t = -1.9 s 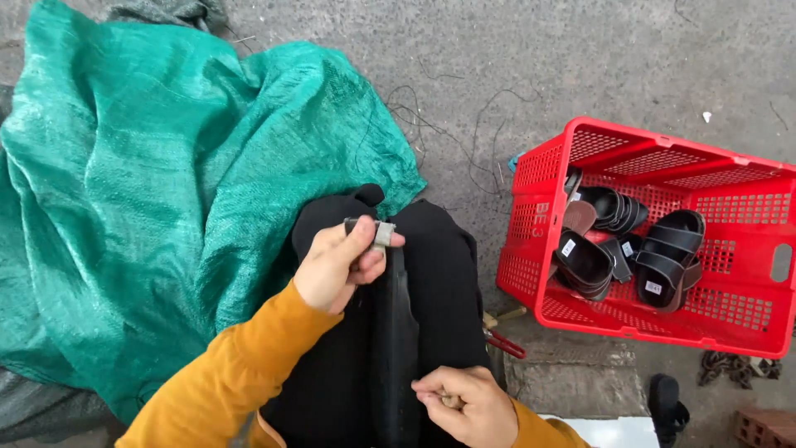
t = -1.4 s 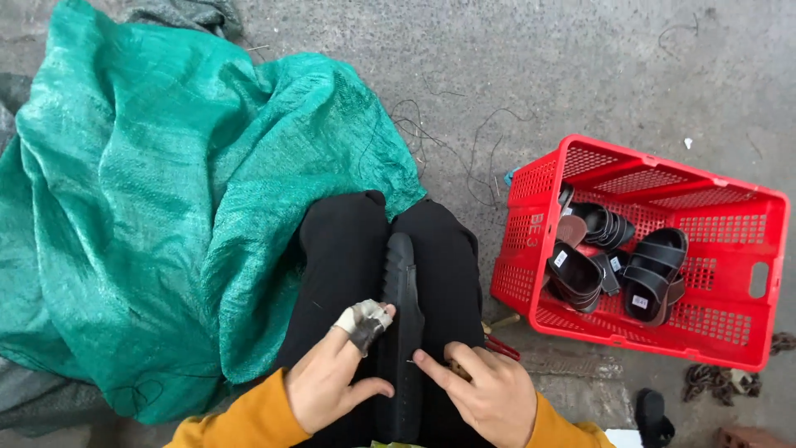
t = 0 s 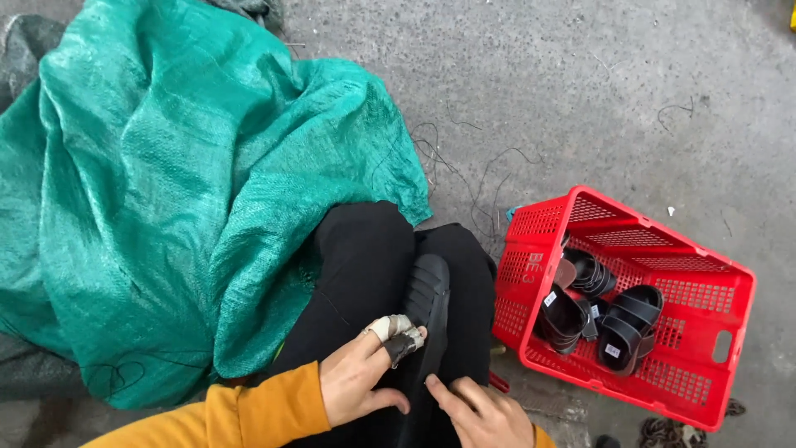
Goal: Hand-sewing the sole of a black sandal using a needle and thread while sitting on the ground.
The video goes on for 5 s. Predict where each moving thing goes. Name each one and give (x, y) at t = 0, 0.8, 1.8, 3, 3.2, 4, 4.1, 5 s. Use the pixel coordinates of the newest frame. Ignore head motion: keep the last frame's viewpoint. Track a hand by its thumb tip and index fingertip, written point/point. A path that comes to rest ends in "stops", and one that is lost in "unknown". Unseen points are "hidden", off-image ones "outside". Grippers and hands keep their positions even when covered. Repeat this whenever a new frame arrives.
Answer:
black sandal: (423, 342) (431, 343) (424, 343) (409, 341) (408, 340) (406, 345) (408, 342) (420, 343)
sewing awl needle: (458, 396) (465, 396) (432, 381) (459, 409) (444, 399) (438, 405) (437, 398) (447, 413)
left hand: (405, 413)/(421, 334) (412, 412)/(422, 336) (403, 412)/(419, 337) (409, 415)/(399, 412) (410, 418)/(401, 411) (421, 442)/(386, 353) (412, 422)/(391, 344) (404, 276)/(418, 303)
right hand: (455, 407)/(432, 379) (464, 405)/(434, 380) (437, 396)/(424, 371) (485, 419)/(477, 404) (468, 413)/(462, 388) (453, 416)/(448, 388) (455, 406)/(445, 383) (439, 428)/(431, 414)

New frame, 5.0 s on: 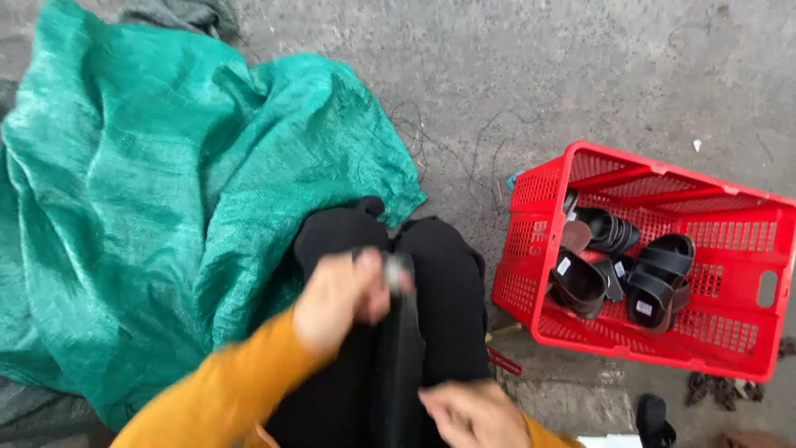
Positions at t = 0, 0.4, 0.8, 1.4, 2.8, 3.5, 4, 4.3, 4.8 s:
sewing awl needle: (448, 408) (450, 381) (446, 390) (423, 377) (492, 374) (432, 387) (438, 383) (419, 379) (458, 388)
black sewing thread: hidden hidden (322, 324) (328, 328) (314, 368) (314, 333) (314, 307) (316, 318) hidden
left hand: (375, 281)/(396, 305) (358, 341)/(374, 284) (401, 410)/(398, 325) (403, 414)/(404, 324) (405, 410)/(392, 385) (345, 248)/(348, 258) (395, 398)/(395, 318) (398, 405)/(385, 349) (393, 393)/(390, 359)
right hand: (442, 423)/(431, 411) (451, 394)/(424, 370) (451, 385)/(425, 367) (427, 386)/(422, 372) (518, 394)/(499, 355) (435, 402)/(428, 368) (443, 386)/(416, 360) (421, 391)/(419, 372) (472, 400)/(460, 390)

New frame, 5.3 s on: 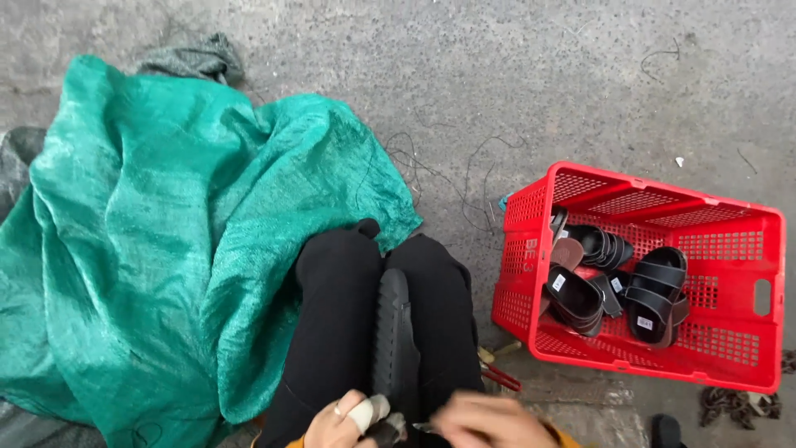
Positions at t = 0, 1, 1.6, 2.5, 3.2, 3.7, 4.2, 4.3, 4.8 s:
sewing awl needle: (433, 428) (451, 391) (445, 397) (540, 402) (434, 387) (450, 395) (444, 387) (426, 373) (438, 362)
black sewing thread: hidden hidden hidden hidden hidden hidden (380, 370) (377, 369) (315, 319)
left hand: (396, 410)/(392, 416) (413, 441)/(383, 385) (409, 415)/(410, 407) (390, 402)/(361, 360) (326, 215)/(334, 235) (361, 393)/(371, 404) (386, 393)/(351, 374) (360, 387)/(343, 356) (389, 382)/(385, 310)
right hand: (472, 406)/(466, 406) (432, 399)/(428, 383) (423, 398)/(421, 378) (437, 437)/(444, 411) (432, 402)/(426, 370) (439, 397)/(427, 380) (425, 391)/(415, 369) (427, 387)/(416, 357) (446, 368)/(412, 343)

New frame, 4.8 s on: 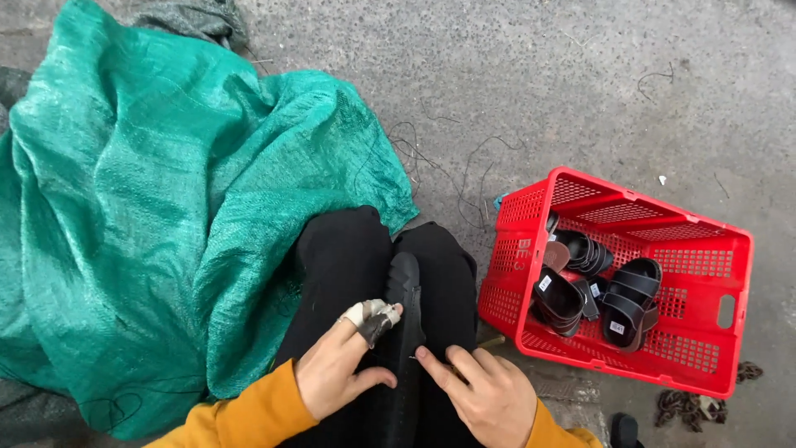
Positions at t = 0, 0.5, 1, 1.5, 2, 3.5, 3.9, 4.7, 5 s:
sewing awl needle: (445, 368) (426, 365) (474, 369) (469, 389) (464, 411) (415, 362) (461, 365) (439, 369) (576, 386)
black sewing thread: (323, 316) hidden hidden hidden hidden hidden hidden (320, 345) (321, 328)
left hand: (394, 385)/(397, 312) (405, 393)/(387, 350) (401, 378)/(404, 359) (409, 398)/(396, 401) (389, 307)/(409, 333) (386, 371)/(390, 353) (404, 377)/(404, 350) (416, 381)/(396, 382) (409, 398)/(390, 364)
right hand: (452, 375)/(421, 347) (431, 382)/(431, 356) (479, 394)/(477, 386) (542, 406)/(537, 386) (440, 405)/(432, 394) (423, 383)/(422, 361) (476, 381)/(440, 347) (447, 387)/(438, 364) (575, 376)/(552, 348)

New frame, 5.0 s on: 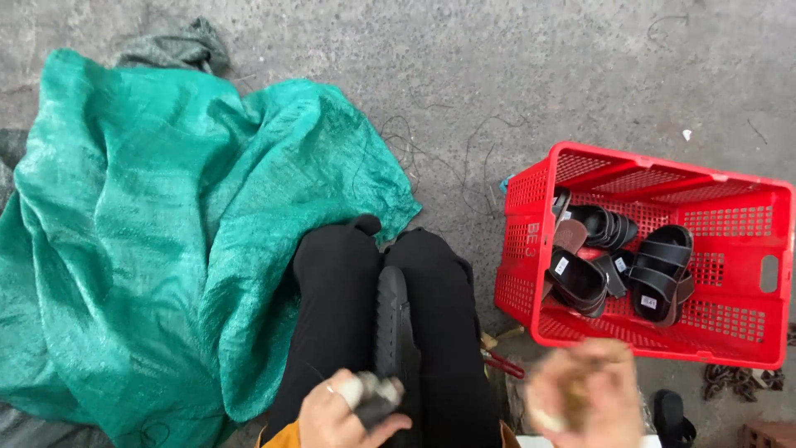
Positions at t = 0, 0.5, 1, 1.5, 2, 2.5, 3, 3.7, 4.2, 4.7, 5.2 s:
black sandal: (396, 351) (390, 352) (391, 355) (399, 356) (397, 352) (393, 355) (397, 355) (391, 342) (400, 345) (388, 332) (394, 343)
sewing awl needle: (575, 396) (444, 392) (437, 371) (413, 371) (477, 371) (474, 385) (470, 401) (436, 349) (414, 354) (490, 350) (556, 350)
black sewing thread: (312, 355) (310, 328) (309, 301) hidden hidden hidden hidden (312, 291) (373, 320) (435, 348) (412, 338)
left hand: (410, 414)/(387, 382) (355, 256)/(372, 289) (389, 397)/(381, 331) (399, 398)/(373, 354) (392, 384)/(391, 371) (402, 402)/(397, 399) (374, 307)/(402, 322) (388, 368)/(385, 310) (383, 390)/(368, 383) (404, 373)/(408, 340) (390, 379)/(395, 366)
right hand: (573, 385)/(547, 356) (430, 397)/(421, 384) (446, 381)/(412, 358) (421, 381)/(418, 362) (478, 388)/(439, 361) (531, 383)/(525, 369) (444, 402)/(436, 391) (447, 361)/(409, 332) (425, 374)/(420, 347) (493, 371)/(455, 342) (553, 343)/(533, 313)

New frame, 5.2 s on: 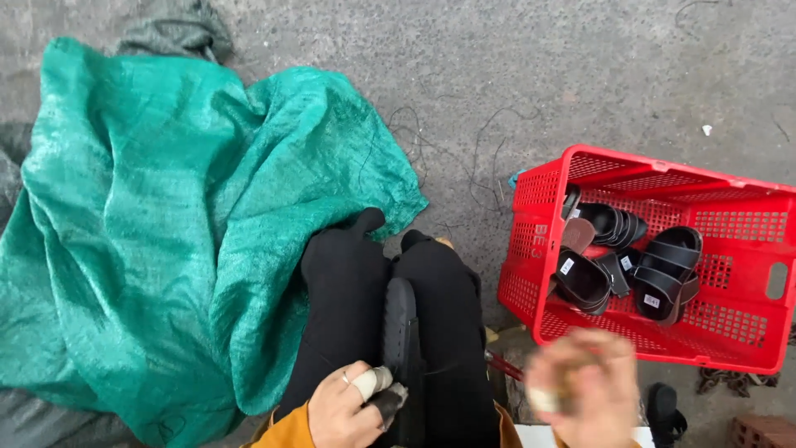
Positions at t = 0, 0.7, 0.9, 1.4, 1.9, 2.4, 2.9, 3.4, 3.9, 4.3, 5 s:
sewing awl needle: (570, 383) (435, 370) (447, 357) (412, 352) (422, 360) (429, 364) (464, 392) (441, 354) (410, 341) (423, 357) (430, 386)
black sewing thread: (419, 353) (384, 340) (374, 336) (356, 342) (340, 349) (324, 355) (417, 371) (340, 297) (317, 283) (390, 351) hidden
left hand: (396, 394)/(402, 383) (338, 224)/(346, 235) (346, 318)/(357, 277) (402, 375)/(392, 318) (392, 372)/(390, 354) (409, 388)/(399, 391) (388, 376)/(390, 381) (318, 255)/(317, 238) (399, 371)/(394, 316) (377, 386)/(387, 375) (408, 388)/(399, 381)
right hand: (566, 375)/(547, 341) (431, 378)/(425, 359) (444, 366)/(418, 343) (422, 360)/(413, 344) (439, 383)/(435, 365) (455, 380)/(436, 364) (446, 395)/(437, 380) (442, 366)/(420, 342) (433, 362)/(413, 338) (430, 376)/(429, 350) (464, 392)/(450, 382)

